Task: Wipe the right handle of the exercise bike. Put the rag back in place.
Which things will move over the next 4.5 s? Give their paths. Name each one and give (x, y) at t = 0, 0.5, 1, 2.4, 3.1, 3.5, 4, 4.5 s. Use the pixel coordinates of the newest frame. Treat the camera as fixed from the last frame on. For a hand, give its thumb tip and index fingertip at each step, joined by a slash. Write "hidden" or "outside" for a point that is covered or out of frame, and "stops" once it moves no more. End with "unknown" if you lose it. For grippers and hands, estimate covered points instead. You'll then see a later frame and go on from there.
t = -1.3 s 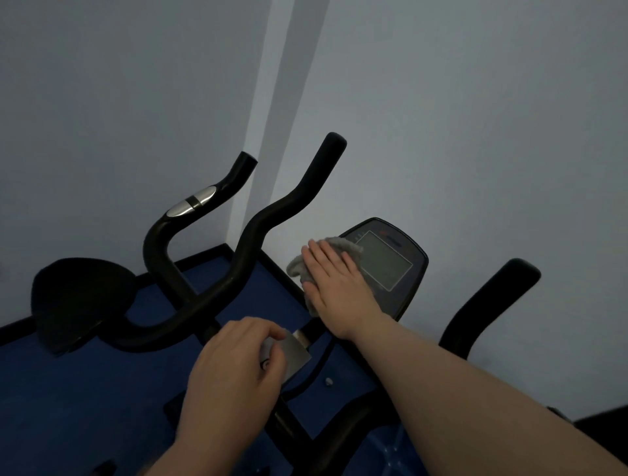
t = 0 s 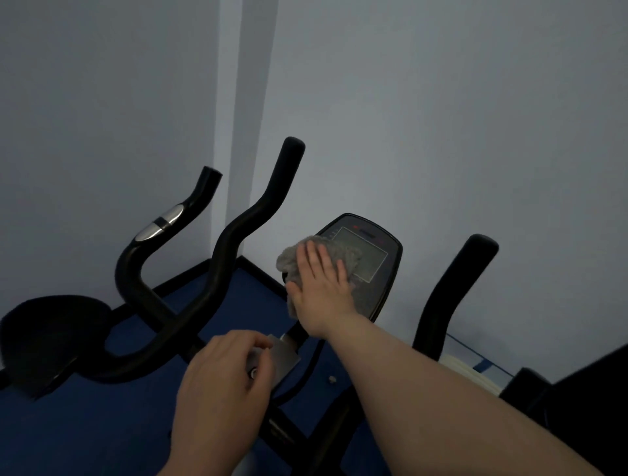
gray rag: (316, 267) (367, 249) (360, 281) (408, 447) outside outside outside (531, 398)
left hand: (271, 356)/(279, 352) (266, 357)/(272, 354) (264, 357)/(269, 355) outside outside outside outside/(539, 475) (508, 397)/(504, 394)
right hand: (291, 278)/(303, 241) (349, 253)/(374, 228) (326, 294)/(367, 269) (442, 393)/(455, 399) outside outside outside (537, 395)/(539, 400)

